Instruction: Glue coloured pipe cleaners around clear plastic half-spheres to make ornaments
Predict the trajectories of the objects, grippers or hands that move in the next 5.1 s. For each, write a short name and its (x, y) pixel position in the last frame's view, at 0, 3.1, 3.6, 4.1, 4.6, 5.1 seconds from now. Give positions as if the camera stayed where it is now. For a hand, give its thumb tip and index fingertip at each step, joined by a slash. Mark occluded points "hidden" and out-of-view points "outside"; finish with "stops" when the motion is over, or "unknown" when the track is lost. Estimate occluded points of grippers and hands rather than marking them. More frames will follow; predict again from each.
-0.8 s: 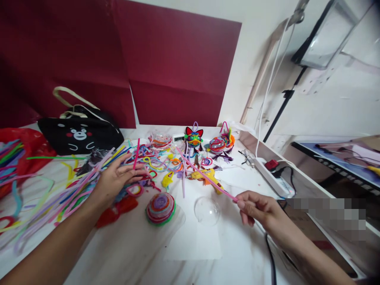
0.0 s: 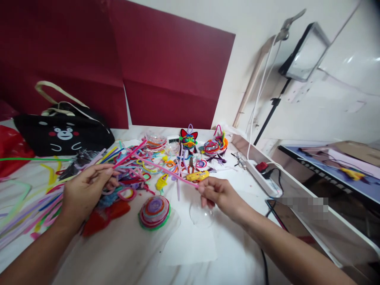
long pink pipe cleaner: (166, 172) (130, 166) (178, 130) (283, 184) (319, 253) (275, 215)
short hot-pink pipe cleaner: (129, 154) (115, 155) (119, 161) (125, 159) stops
left hand: (115, 169)/(115, 169) (103, 170)/(101, 167) (111, 174)/(110, 171) (120, 175)/(115, 173) (199, 220)/(201, 201) (200, 223)/(199, 199)
right hand: (194, 187)/(198, 193) (149, 176)/(152, 175) (176, 143)/(184, 149) (233, 192)/(241, 192) (239, 218)/(229, 212) (219, 205)/(216, 202)

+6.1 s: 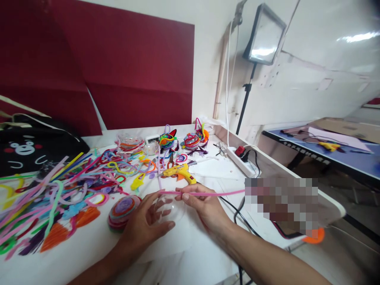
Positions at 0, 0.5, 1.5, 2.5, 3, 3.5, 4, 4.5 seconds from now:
long pink pipe cleaner: (232, 193) (227, 195) (225, 195) (231, 204) (230, 210) (231, 211) (230, 225) (229, 226)
clear plastic half-sphere: (167, 209) (170, 212) (168, 208) (165, 199) (161, 193) stops
left hand: (170, 220)/(163, 193) (166, 223)/(167, 192) (170, 217)/(162, 193) (161, 204)/(156, 200) (154, 202)/(154, 200) (153, 199)/(153, 201) (153, 204)/(152, 198) (154, 202)/(152, 201)
right hand: (181, 196)/(182, 193) (181, 196)/(182, 192) (183, 194)/(185, 191) (174, 194)/(173, 194) (173, 200)/(167, 201) (168, 204)/(165, 208) (172, 206)/(165, 208) (168, 207)/(165, 208)

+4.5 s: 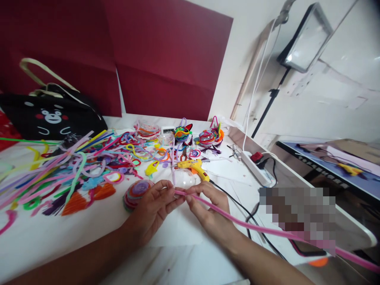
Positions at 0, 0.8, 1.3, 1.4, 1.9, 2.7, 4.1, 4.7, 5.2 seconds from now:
long pink pipe cleaner: (255, 228) (254, 232) (261, 203) (255, 198) (253, 196) (258, 204) (259, 202) stops
clear plastic half-sphere: (186, 180) (183, 181) (194, 197) (194, 199) stops
left hand: (176, 189)/(173, 188) (175, 187)/(173, 187) (184, 199)/(188, 193) (185, 202)/(191, 193) (186, 206)/(194, 189) (187, 208)/(191, 201) (188, 206)/(188, 206) (187, 206)/(191, 201) (187, 207)/(186, 207)
right hand: (188, 196)/(186, 197) (193, 194)/(192, 198) (204, 172)/(203, 179) (203, 172)/(202, 179) (202, 172)/(202, 179) (202, 175)/(205, 182) stops

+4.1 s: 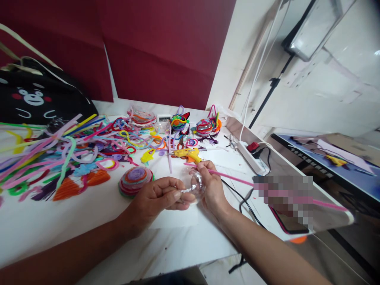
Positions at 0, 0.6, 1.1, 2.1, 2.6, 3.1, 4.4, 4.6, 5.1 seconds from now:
long pink pipe cleaner: (254, 187) (257, 185) (257, 187) (263, 195) (263, 194) (262, 201) (253, 215) (245, 214) (263, 194)
left hand: (185, 190)/(184, 191) (184, 190)/(187, 186) (184, 191)/(182, 191) (187, 193)/(179, 194) (187, 190)/(182, 190) (187, 195)/(179, 194) (184, 194)/(172, 196) (185, 194)/(173, 195) (184, 194)/(176, 193)

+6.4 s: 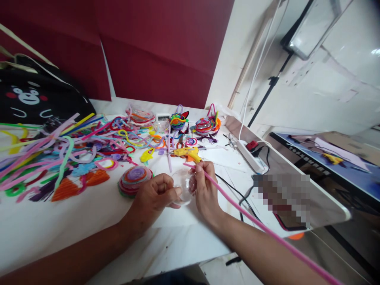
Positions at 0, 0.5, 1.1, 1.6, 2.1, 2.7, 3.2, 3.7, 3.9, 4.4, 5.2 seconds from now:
long pink pipe cleaner: (246, 215) (275, 179) (271, 174) (244, 168) (248, 180) (246, 206) (225, 216) (225, 220) (230, 217) (234, 189) (232, 175)
clear plastic half-sphere: (183, 187) (191, 181) (189, 175) (175, 158) (174, 163) (174, 165) (172, 165) (171, 164) (170, 163) (173, 163) (174, 162)
left hand: (184, 190)/(172, 193) (175, 182)/(172, 178) (187, 187)/(183, 191) (172, 169)/(168, 169) (169, 170)/(165, 172) (173, 175)/(170, 173) (175, 178)/(173, 176) (173, 172)/(170, 177) (169, 170)/(170, 173) (167, 166)/(167, 170) (158, 168)/(164, 164)
right hand: (199, 165)/(196, 173) (203, 159)/(205, 166) (202, 157)/(202, 163) (205, 159)/(205, 157) (186, 174)/(188, 173) (181, 180)/(178, 177) (180, 182)/(174, 179) (178, 184)/(173, 180) (180, 181)/(177, 181) (180, 174)/(182, 178) (181, 171)/(188, 177)

